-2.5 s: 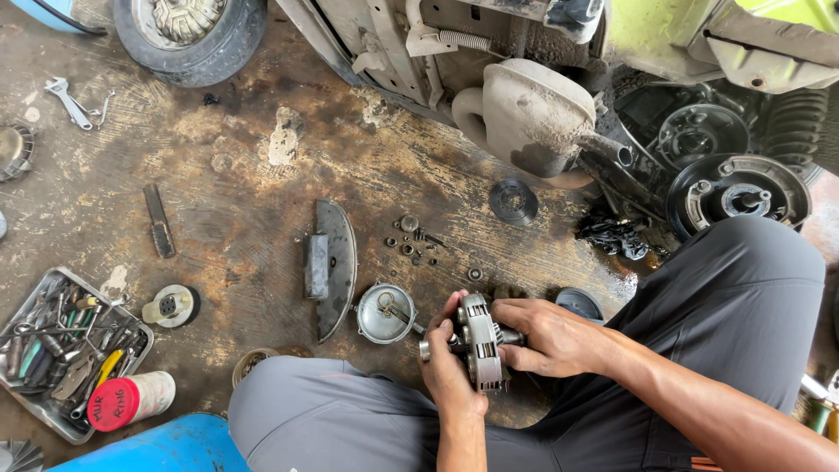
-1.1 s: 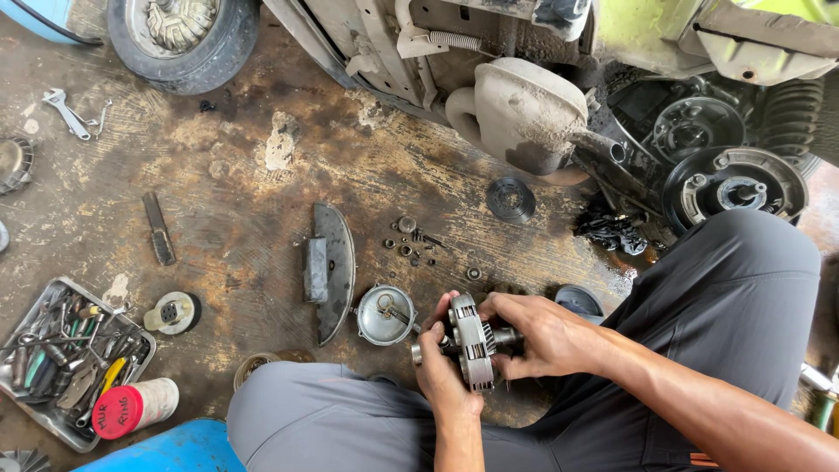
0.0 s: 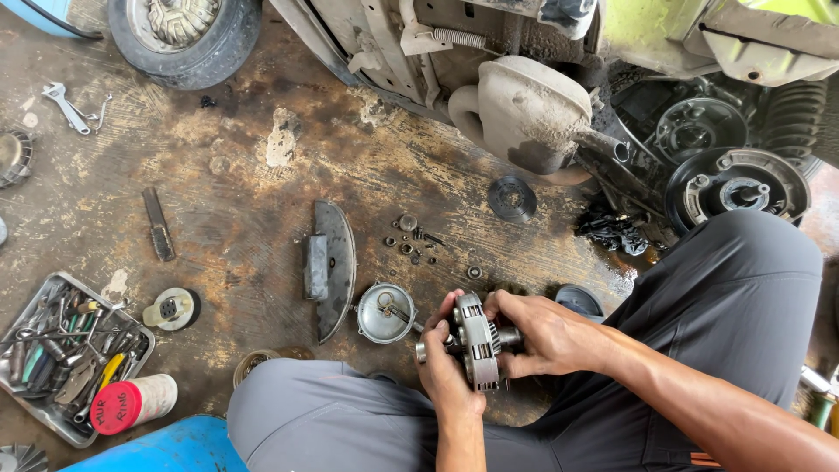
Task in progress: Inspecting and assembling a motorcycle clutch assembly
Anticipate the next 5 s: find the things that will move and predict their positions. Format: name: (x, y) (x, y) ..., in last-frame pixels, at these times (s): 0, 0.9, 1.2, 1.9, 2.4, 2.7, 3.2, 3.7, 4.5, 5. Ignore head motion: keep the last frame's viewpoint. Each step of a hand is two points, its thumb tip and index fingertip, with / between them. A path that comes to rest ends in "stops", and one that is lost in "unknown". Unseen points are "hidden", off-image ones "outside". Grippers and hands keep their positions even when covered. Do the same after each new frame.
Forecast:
round metal clutch assembly with gear shaft: (477, 342) (477, 342) (477, 343) (477, 343) (476, 343) (477, 343) (489, 353) (489, 362) (486, 356) (488, 355)
left hand: (441, 330)/(454, 300) (440, 331)/(453, 300) (440, 330)/(451, 300) (440, 330)/(453, 300) (440, 330)/(453, 300) (441, 330)/(454, 299) (449, 340)/(464, 305) (449, 350)/(462, 310) (444, 343)/(458, 308) (446, 342)/(459, 308)
right hand: (503, 365)/(494, 318) (503, 367)/(494, 319) (501, 366)/(492, 321) (508, 363)/(492, 321) (502, 361)/(495, 325) (493, 352)/(506, 335) (518, 380)/(504, 327) (522, 381)/(501, 332) (514, 372)/(499, 331) (507, 362)/(514, 346)

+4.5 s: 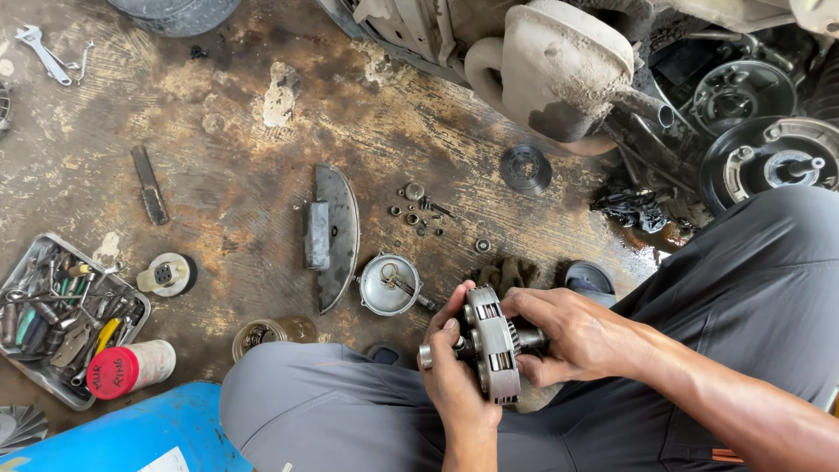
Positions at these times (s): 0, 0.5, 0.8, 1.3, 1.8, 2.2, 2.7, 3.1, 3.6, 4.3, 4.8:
right hand: (524, 364)/(509, 320) (518, 355)/(524, 337) (527, 365)/(507, 311) (515, 354)/(513, 330) (515, 362)/(504, 320) (510, 352)/(519, 332) (517, 354)/(496, 313) (510, 354)/(500, 316) (517, 357)/(502, 313) (510, 351)/(510, 325) (516, 357)/(505, 317)

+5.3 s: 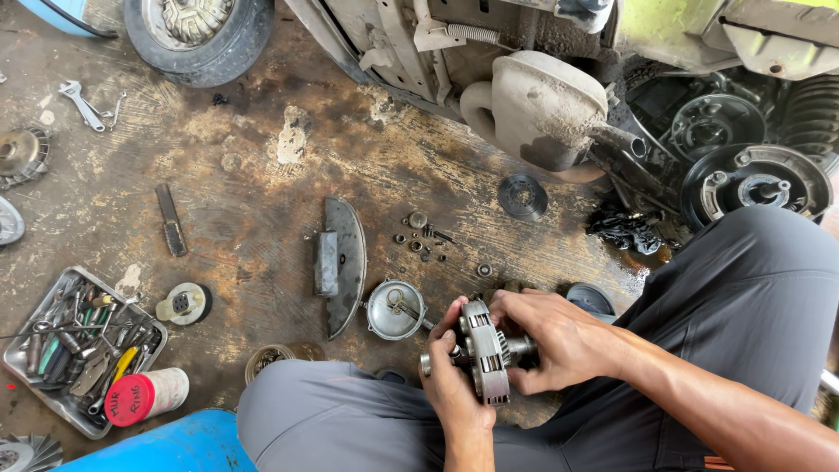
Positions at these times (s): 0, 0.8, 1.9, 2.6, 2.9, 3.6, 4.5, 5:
right hand: (515, 372)/(500, 325) (504, 366)/(516, 344) (506, 357)/(516, 346) (511, 370)/(506, 332) (503, 367)/(512, 343) (509, 371)/(503, 333) (511, 373)/(505, 333) (504, 365)/(518, 346)

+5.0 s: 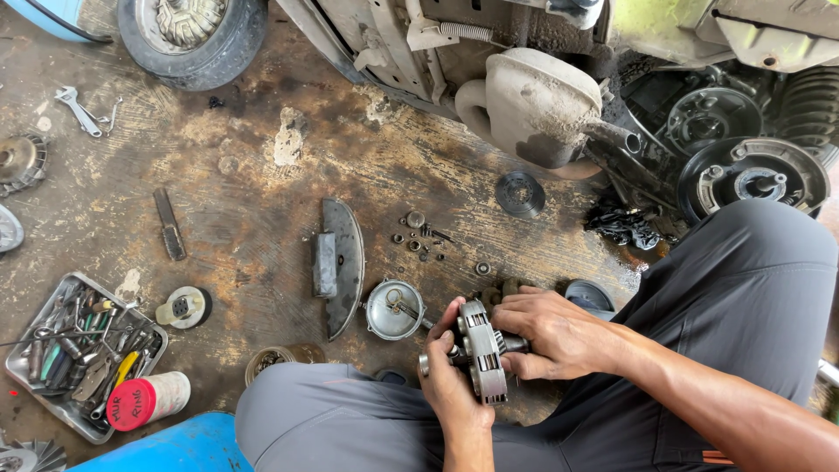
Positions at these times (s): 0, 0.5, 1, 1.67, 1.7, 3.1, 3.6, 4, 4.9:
round metal clutch assembly with gear shaft: (484, 351) (481, 351) (482, 351) (483, 352) (484, 352) (478, 352) (492, 340) (487, 329) (484, 333)
left hand: (444, 341)/(458, 309) (444, 340)/(455, 308) (443, 340)/(456, 308) (445, 341)/(457, 309) (445, 341)/(457, 310) (432, 324)/(460, 296) (443, 318)/(481, 294) (416, 339)/(442, 316) (451, 335)/(470, 306)
right hand: (501, 363)/(515, 344) (508, 373)/(500, 328) (503, 359)/(511, 341) (506, 367)/(507, 338) (505, 366)/(509, 340) (503, 316)/(486, 302) (500, 303)/(497, 292) (496, 295)/(498, 290) (500, 297)/(504, 291)

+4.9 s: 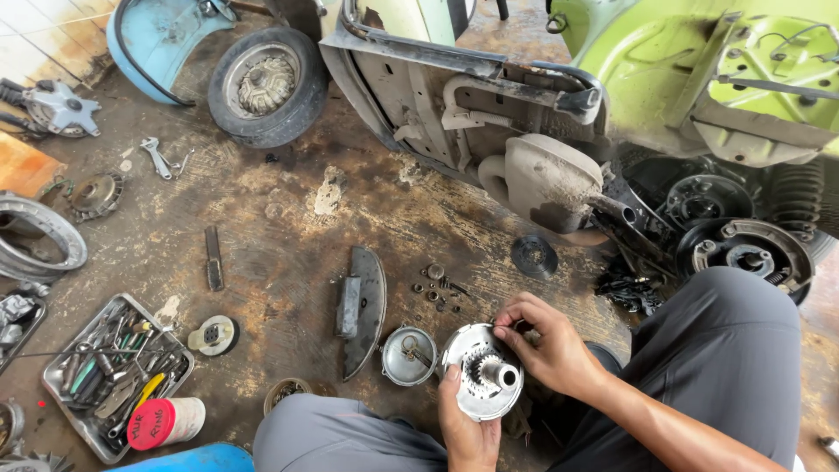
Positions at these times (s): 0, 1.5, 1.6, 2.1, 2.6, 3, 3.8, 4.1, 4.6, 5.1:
round metal clutch assembly with gear shaft: (482, 372) (478, 370) (477, 369) (477, 369) (472, 369) (468, 370) (396, 366) (347, 361) (358, 374) (379, 370)
thin metal retaining ring: hidden hidden hidden (479, 367) (476, 367) (481, 377) (473, 316) (431, 324) hidden hidden
left hand: (451, 373)/(472, 347) (440, 367)/(464, 341) (439, 365)/(465, 340) (436, 367)/(462, 341) (430, 365)/(458, 339) (426, 365)/(455, 339) (340, 376)/(367, 345) (289, 375)/(319, 343) (309, 389)/(330, 362) (334, 383)/(352, 355)
right hand: (498, 336)/(501, 331) (499, 332)/(492, 322) (496, 331)/(490, 323) (504, 333)/(496, 328) (498, 335)/(491, 328) (490, 331)/(482, 325) (478, 281)/(477, 284) (435, 305)/(434, 303) (423, 333)/(428, 332) (379, 382)/(354, 306)

